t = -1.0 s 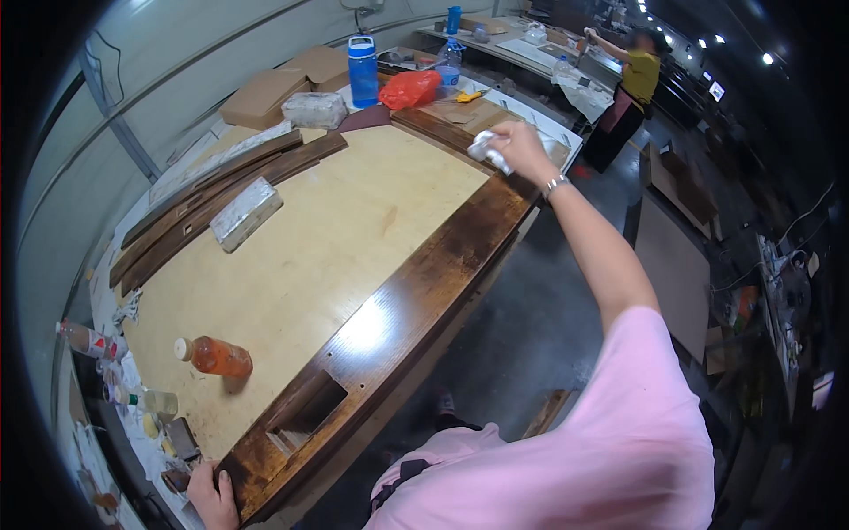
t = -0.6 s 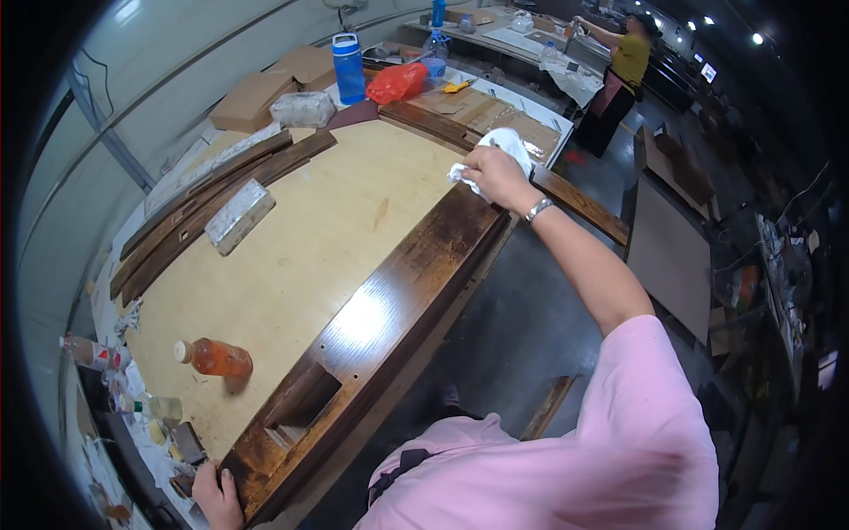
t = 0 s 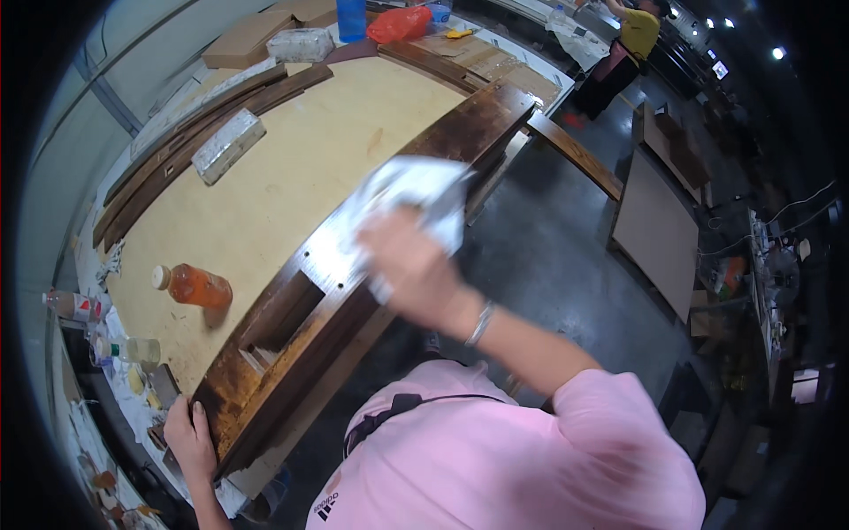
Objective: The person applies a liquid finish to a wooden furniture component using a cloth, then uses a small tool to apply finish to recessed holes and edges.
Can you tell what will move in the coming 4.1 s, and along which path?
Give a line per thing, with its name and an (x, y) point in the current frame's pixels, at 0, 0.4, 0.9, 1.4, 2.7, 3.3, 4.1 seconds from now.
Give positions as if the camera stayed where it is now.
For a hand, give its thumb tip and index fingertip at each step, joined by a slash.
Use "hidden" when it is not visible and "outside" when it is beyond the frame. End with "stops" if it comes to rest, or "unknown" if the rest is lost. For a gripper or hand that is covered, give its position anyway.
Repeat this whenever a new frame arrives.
white cloth: (409, 209) (388, 239) (425, 205) (357, 266) (480, 151) (554, 92) (439, 122)
left hand: (194, 405)/(192, 405) (195, 401)/(191, 405) (196, 397)/(191, 405) (198, 396)/(191, 399) (197, 397)/(190, 395) (172, 413)/(174, 414) (425, 131)/(437, 129)
right hand: (374, 261)/(364, 244) (379, 281)/(361, 267) (419, 242)/(407, 221) (332, 299)/(347, 290) (469, 147)/(487, 151) (552, 82)/(557, 85) (437, 122)/(434, 116)

